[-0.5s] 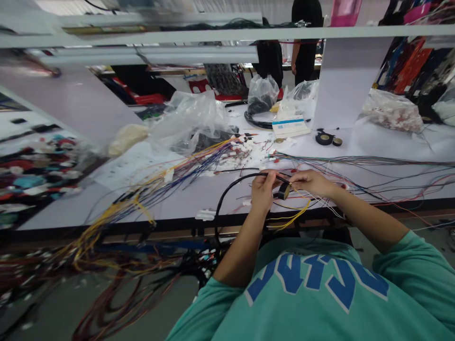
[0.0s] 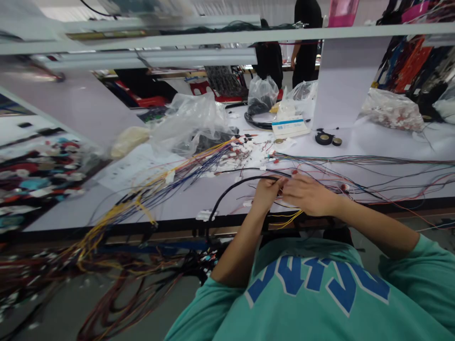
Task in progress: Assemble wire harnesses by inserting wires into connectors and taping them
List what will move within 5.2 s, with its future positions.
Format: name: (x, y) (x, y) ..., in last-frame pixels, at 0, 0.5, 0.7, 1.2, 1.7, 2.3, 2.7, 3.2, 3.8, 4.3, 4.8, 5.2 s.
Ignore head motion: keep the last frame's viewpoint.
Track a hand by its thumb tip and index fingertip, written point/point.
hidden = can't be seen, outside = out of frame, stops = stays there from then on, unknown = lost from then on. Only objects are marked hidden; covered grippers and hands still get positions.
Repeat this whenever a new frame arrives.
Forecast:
black-taped wire harness: (250, 178) (255, 186) (258, 188) (256, 172) (261, 183) (260, 181) (263, 179) (265, 182) (263, 178) (269, 183) (266, 178) (264, 177)
left hand: (289, 178)/(285, 185) (289, 188)/(288, 193) (291, 186)/(291, 189) (287, 172)/(286, 175) (293, 180)/(291, 183) (293, 179)/(288, 189) (293, 175)/(294, 178) (299, 181)/(297, 182) (302, 181)/(295, 184) (301, 186)/(295, 186) (296, 184)/(295, 190) (294, 183)/(293, 189)
right hand: (292, 198)/(283, 200) (299, 192)/(297, 192) (292, 185)/(289, 185) (293, 190)/(293, 191) (297, 189)/(293, 183) (300, 185)/(298, 184) (296, 180)/(298, 186) (297, 187)/(294, 190) (299, 194)/(296, 189) (299, 189)/(295, 186) (299, 184)/(297, 187) (294, 204)/(297, 210)

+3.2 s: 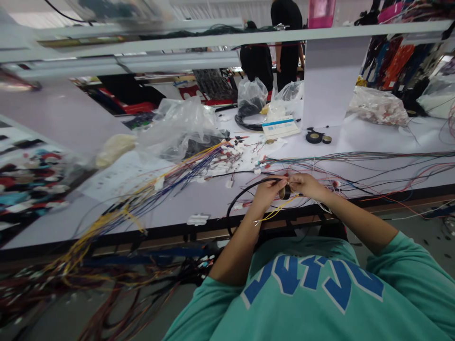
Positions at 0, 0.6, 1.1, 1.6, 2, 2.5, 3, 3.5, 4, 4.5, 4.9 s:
black tape roll: (285, 192) hidden hidden hidden hidden hidden hidden hidden hidden (353, 157) (353, 157)
black-taped wire harness: (256, 183) (253, 179) (260, 184) (257, 179) (254, 178) (255, 182) (249, 187) (231, 194) (246, 183) (245, 183) (250, 184)
left hand: (289, 180)/(288, 181) (291, 180)/(286, 183) (292, 185)/(286, 185) (288, 183)/(287, 189) (286, 183)/(285, 188) (288, 183)/(284, 189) (206, 189)/(213, 189) (141, 202)/(146, 199) (193, 196)/(183, 204) (288, 185)/(287, 187) (289, 190)/(288, 192)
right hand: (289, 186)/(286, 189) (290, 193)/(288, 188) (290, 188)/(287, 186) (290, 183)/(289, 186) (286, 203)/(290, 209) (288, 191)/(288, 182) (292, 188)/(290, 189) (293, 187)/(292, 188) (334, 153)/(330, 145) (337, 174)/(341, 182) (322, 195)/(328, 193)

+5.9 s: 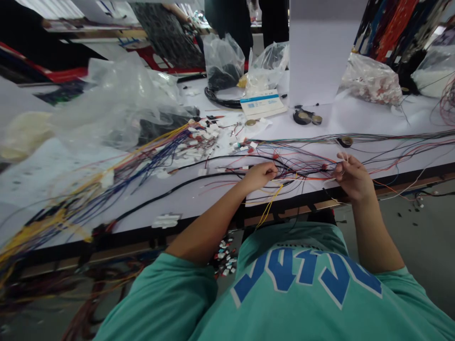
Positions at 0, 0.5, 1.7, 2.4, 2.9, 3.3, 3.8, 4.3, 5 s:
black-taped wire harness: (226, 174) (228, 173) (216, 174) (221, 175) (219, 175) (219, 175) (224, 174) (227, 176) (229, 177)
right hand: (337, 164)/(334, 161) (357, 180)/(362, 169) unknown

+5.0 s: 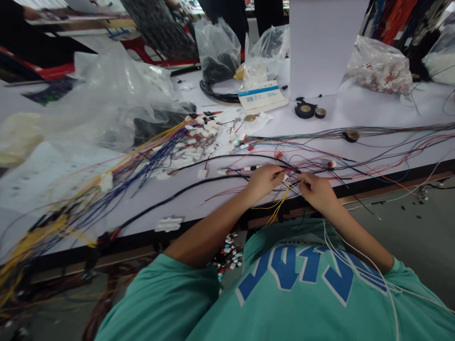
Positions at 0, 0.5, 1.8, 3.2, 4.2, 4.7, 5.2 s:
black-taped wire harness: (231, 176) (231, 176) (229, 176) (236, 176) (237, 174) (232, 175) (221, 178)
left hand: (282, 174)/(282, 179) (282, 176)/(285, 168) (169, 225)/(168, 220) (210, 180)/(216, 175) (202, 186)/(206, 184) (204, 192)/(212, 178) (269, 180)/(273, 174)
right hand: (300, 185)/(294, 181) (304, 177)/(304, 181) (278, 182)/(275, 183) (258, 199)/(248, 201) (341, 166)/(331, 164) (335, 165)/(331, 163) (318, 135)/(321, 131)

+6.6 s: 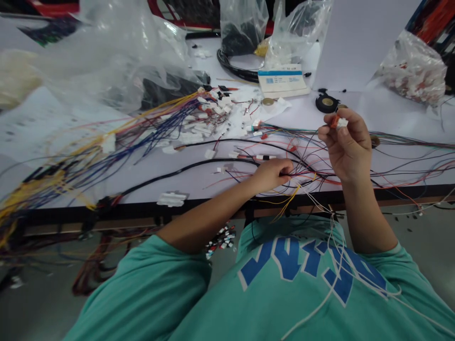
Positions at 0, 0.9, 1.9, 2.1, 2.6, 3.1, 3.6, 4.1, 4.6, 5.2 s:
black-taped wire harness: (236, 160) (235, 161) (226, 166) (241, 165) (237, 163) (235, 162) (239, 164) (240, 165) (238, 160) (225, 155)
left hand: (287, 179)/(285, 176) (276, 160)/(270, 155) (265, 142)/(266, 143) (245, 137)/(242, 135) (285, 187)/(289, 170) (280, 175)/(284, 175) (255, 162)/(257, 155) (286, 194)/(285, 182) (283, 174)/(276, 179) (278, 173)/(273, 178)
right hand: (343, 122)/(328, 110) (328, 160)/(321, 145) (345, 174)/(333, 169) (344, 176)/(335, 170) (338, 178)/(330, 173) (337, 179)/(330, 175) (347, 180)/(340, 174) (313, 183)/(309, 188) (313, 169)/(310, 166) (284, 174)/(280, 159)

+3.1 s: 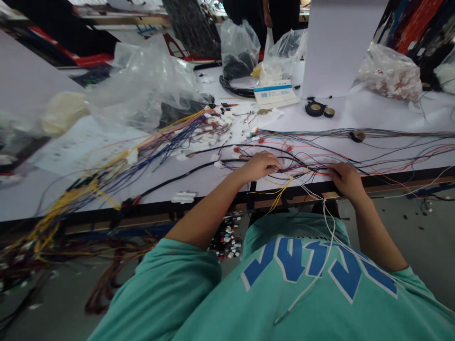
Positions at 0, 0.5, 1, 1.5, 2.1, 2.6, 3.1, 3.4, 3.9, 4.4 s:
black-taped wire harness: (235, 160) (238, 162) (238, 160) (237, 158) (226, 156) (240, 154) (248, 155) stops
green wire bundle with white connector: hidden hidden hidden hidden hidden (280, 134) (285, 109) (287, 117) (273, 142) (270, 145)
left hand: (277, 172)/(281, 173) (253, 163)/(255, 158) (282, 188)/(281, 178) (279, 170)/(273, 175) (274, 170)/(270, 175) (261, 132)/(263, 129) (261, 102)/(260, 95) (263, 101)/(258, 99) (255, 135)/(249, 133) (250, 146)/(244, 144)
right hand: (330, 172)/(324, 169) (337, 170)/(330, 166) (306, 176)/(304, 181) (306, 165)/(305, 163) (280, 171)/(277, 159) (281, 165)/(275, 162) (313, 128)/(306, 139) (310, 117)/(307, 111) (289, 151)/(298, 155) (295, 152)/(289, 151)

